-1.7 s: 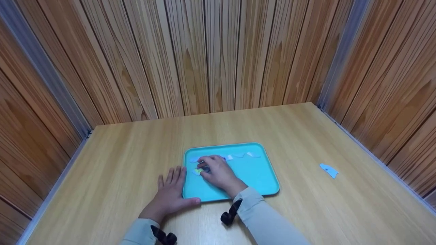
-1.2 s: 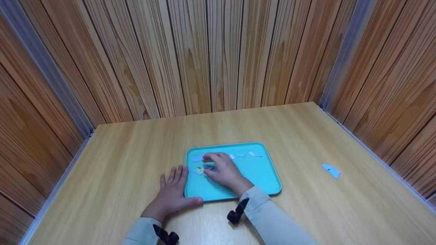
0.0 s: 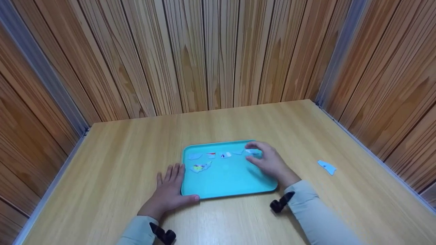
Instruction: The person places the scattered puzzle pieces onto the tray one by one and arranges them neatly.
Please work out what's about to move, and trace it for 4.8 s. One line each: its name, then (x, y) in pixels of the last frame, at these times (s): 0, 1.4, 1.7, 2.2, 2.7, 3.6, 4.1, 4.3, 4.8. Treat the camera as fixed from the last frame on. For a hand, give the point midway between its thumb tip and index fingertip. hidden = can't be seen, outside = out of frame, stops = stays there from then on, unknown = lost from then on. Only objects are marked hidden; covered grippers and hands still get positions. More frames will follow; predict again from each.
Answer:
right hand: (249, 152) (203, 166) (203, 166) (225, 158) (260, 152) (314, 161) (329, 164) (330, 166) (331, 169)

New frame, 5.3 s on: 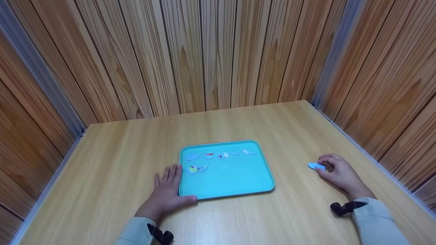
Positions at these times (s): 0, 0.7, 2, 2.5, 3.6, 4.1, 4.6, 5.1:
light blue puzzle piece: (317, 166) (298, 161) (257, 155) (246, 156) (225, 162) (221, 164) stops
right hand: (319, 167) (300, 161) (259, 156) (248, 158) (228, 163) (224, 165) stops

